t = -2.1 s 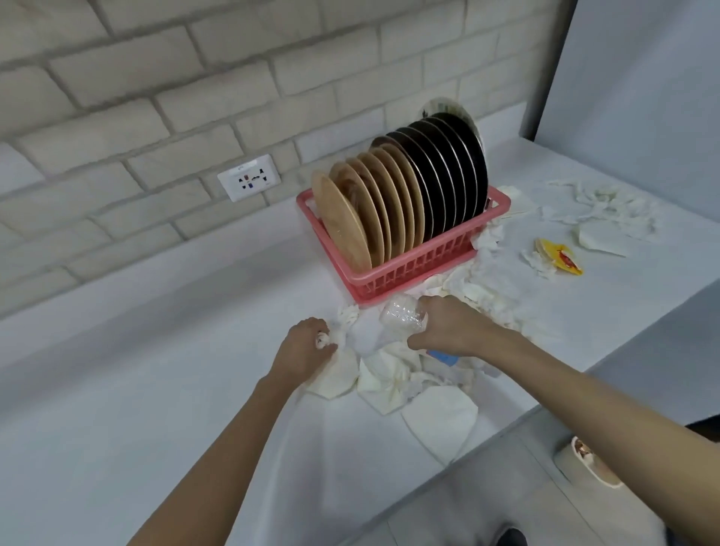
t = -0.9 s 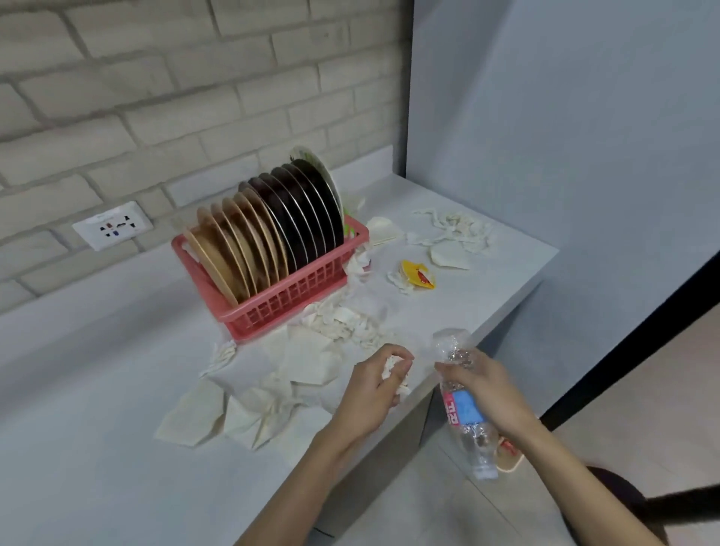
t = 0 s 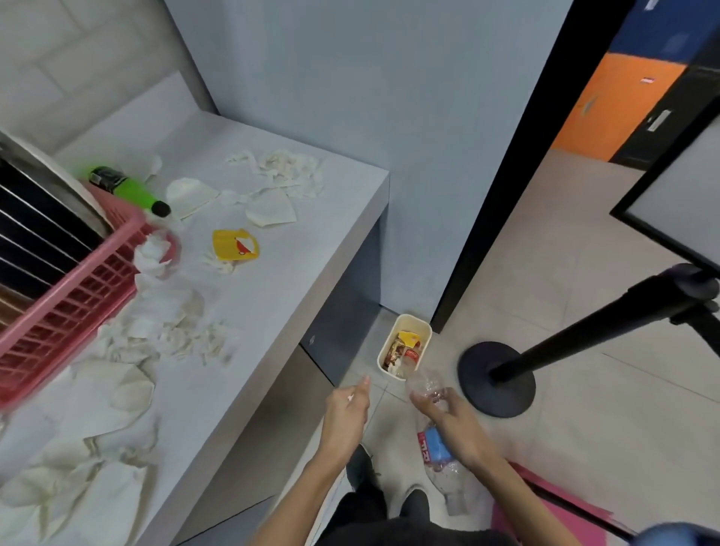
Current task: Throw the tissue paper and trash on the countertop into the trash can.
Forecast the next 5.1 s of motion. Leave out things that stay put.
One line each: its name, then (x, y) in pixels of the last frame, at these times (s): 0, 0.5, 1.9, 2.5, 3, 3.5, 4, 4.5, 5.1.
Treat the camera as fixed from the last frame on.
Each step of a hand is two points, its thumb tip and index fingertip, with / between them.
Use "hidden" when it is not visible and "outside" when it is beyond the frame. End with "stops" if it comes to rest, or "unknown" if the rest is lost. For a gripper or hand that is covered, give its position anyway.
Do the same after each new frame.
clear plastic bottle with blue label: (438, 444) (406, 406) (432, 357) (433, 365) (415, 350) (397, 355) stops
small crumpled tissue wad: hidden hidden (396, 346) (390, 362) stops
left hand: (365, 377)/(363, 416) (347, 352)/(352, 378) (397, 342)/(399, 345) (398, 356)/(398, 344) (383, 358)/(388, 347) (380, 362)/(385, 352) (383, 360)/(395, 342) (381, 361)/(391, 340) (382, 364)/(380, 347)
right hand: (413, 391)/(424, 396) (381, 364)/(402, 367) (432, 339)/(427, 343) (434, 354)/(434, 352) (412, 339)/(424, 332) (400, 351)/(405, 345) (411, 358)/(419, 351) (410, 356)/(420, 347) (411, 360)/(422, 355)

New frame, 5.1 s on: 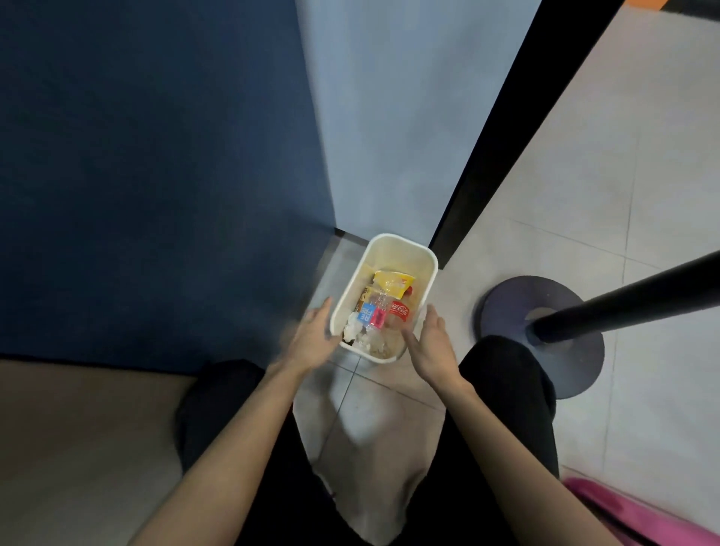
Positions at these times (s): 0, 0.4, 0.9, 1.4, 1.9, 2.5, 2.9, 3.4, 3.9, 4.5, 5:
folded white tissue with rolled end: hidden hidden hidden hidden hidden hidden hidden hidden hidden (311, 353) (378, 314)
flat folded white tissue: hidden hidden hidden hidden hidden hidden hidden hidden hidden outside (435, 413)
left hand: (340, 336)/(334, 301) (300, 404)/(328, 392) unknown
right hand: (400, 322)/(421, 310) (393, 375)/(396, 396) unknown

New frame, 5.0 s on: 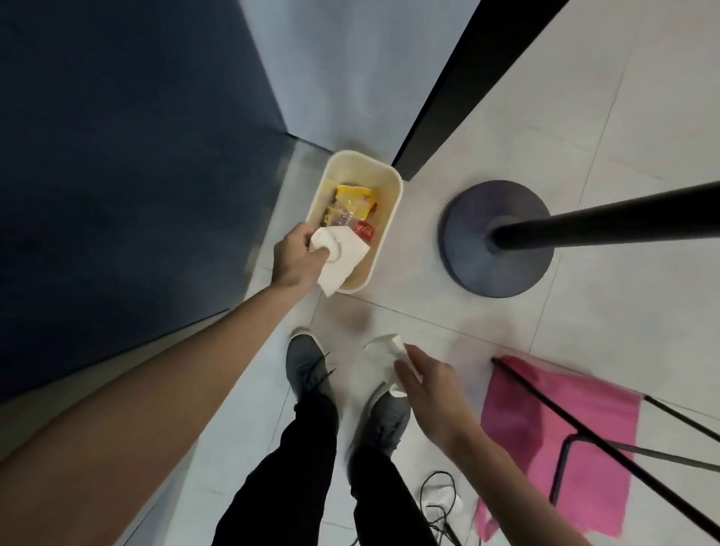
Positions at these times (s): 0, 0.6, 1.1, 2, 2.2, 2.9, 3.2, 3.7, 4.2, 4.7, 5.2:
folded white tissue with rolled end: (339, 254) (357, 245) (367, 237) (367, 240) (367, 240) (367, 240) (367, 240) (367, 240) (367, 240) (367, 240) hidden
flat folded white tissue: (389, 360) (399, 321) (379, 316) (349, 309) (353, 304) (343, 241) (328, 235) (322, 242) stops
left hand: (324, 256)/(324, 242) (366, 240)/(356, 245) (373, 238)/(358, 256) (336, 304)/(345, 305) (329, 308)/(332, 296) (299, 266)/(293, 239) (296, 268)/(300, 242) (297, 268)/(299, 246) (289, 303)/(294, 269) outside unknown
right hand: (402, 364)/(391, 369) (407, 318)/(399, 328) (390, 311)/(382, 322) (363, 328)/(342, 304) (371, 318)/(376, 275) (359, 246)/(362, 229) (335, 233)/(343, 219) (318, 234)/(335, 217) (346, 286)/(339, 289) outside unknown

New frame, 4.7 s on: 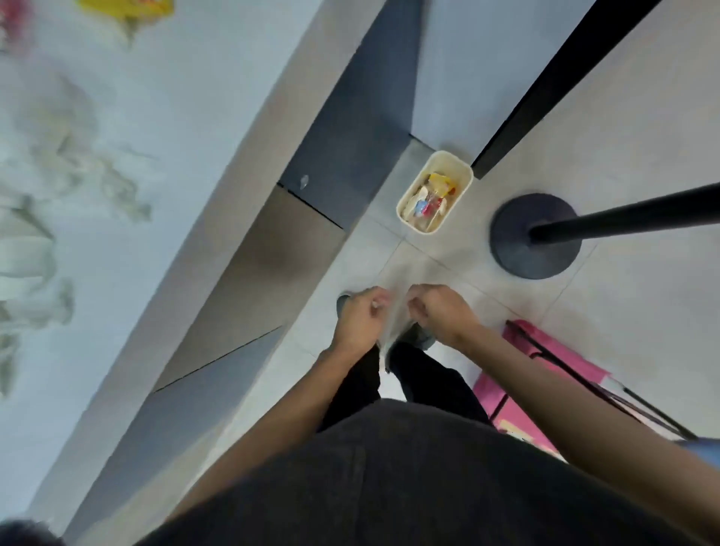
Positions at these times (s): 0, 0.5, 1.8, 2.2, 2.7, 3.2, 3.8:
folded white tissue with crumpled edge: (20, 253) (20, 253) (16, 301) (40, 294) outside (58, 342) (65, 372)
left hand: (375, 310)/(390, 301) (226, 395)/(243, 384) outside outside outside outside outside
right hand: (415, 304)/(415, 307) (251, 407)/(252, 410) outside outside outside outside outside

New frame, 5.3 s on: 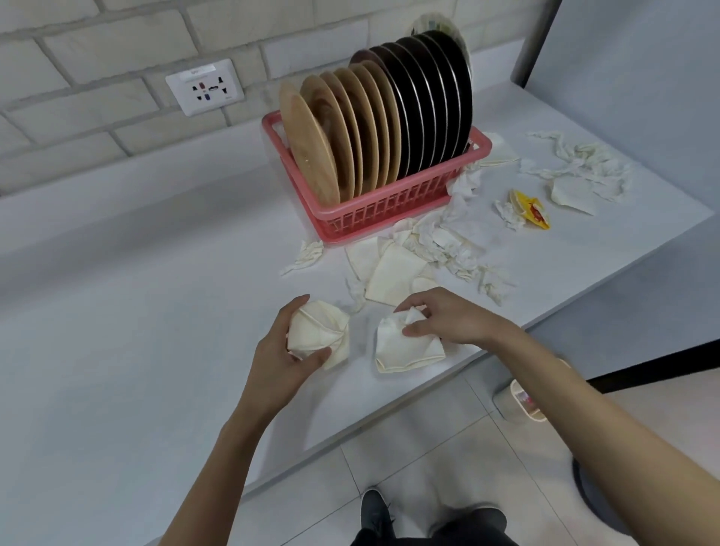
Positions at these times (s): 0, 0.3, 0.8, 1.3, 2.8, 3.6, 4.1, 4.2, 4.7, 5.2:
creased white tissue bundle: (319, 332) (419, 343) (596, 418) (618, 405) (542, 402) (537, 407) stops
folded white tissue with crumpled edge: (406, 342) (487, 367) (604, 454) (630, 462) (537, 455) (561, 406) (555, 396) stops
left hand: (330, 349)/(309, 298) (420, 364)/(413, 315) (590, 435)/(599, 395) (612, 415)/(620, 396) (534, 413)/(547, 408) (538, 406)/(548, 399) (532, 392)/(537, 391) (533, 393)/(538, 393) (562, 413)/(571, 415) (518, 418)/(528, 416)
right hand: (404, 331)/(395, 320) (500, 357)/(495, 336) (664, 454)/(652, 420) (686, 456)/(685, 434) (561, 437)/(561, 429) (578, 391)/(583, 388) (565, 391)/(568, 389) (566, 397)/(564, 395) (585, 423)/(576, 423) (560, 424)/(549, 425)

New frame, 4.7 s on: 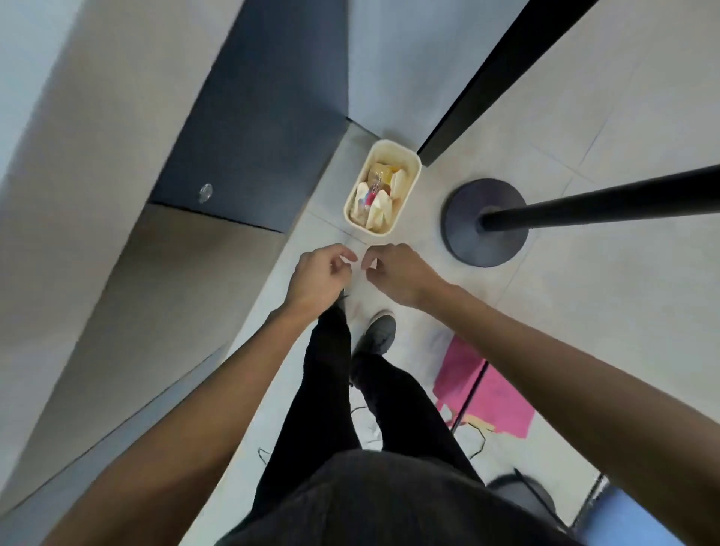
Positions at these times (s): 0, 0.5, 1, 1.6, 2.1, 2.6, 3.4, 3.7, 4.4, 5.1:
thin torn tissue strip: outside outside outside outside outside hidden hidden (76, 457) (341, 258) (386, 225)
small twisted tissue scrap: hidden outside outside outside outside outside (73, 448) (278, 378) (422, 329) (393, 263)
left hand: (344, 268)/(357, 262) (145, 467)/(173, 441) outside outside outside outside outside (96, 377)/(99, 450) (359, 224)/(372, 216) (391, 232)/(390, 228)
right hand: (370, 269)/(364, 271) (202, 449)/(199, 447) outside outside outside outside outside (299, 405)/(310, 501) (422, 312)/(419, 322) (396, 244)/(391, 252)

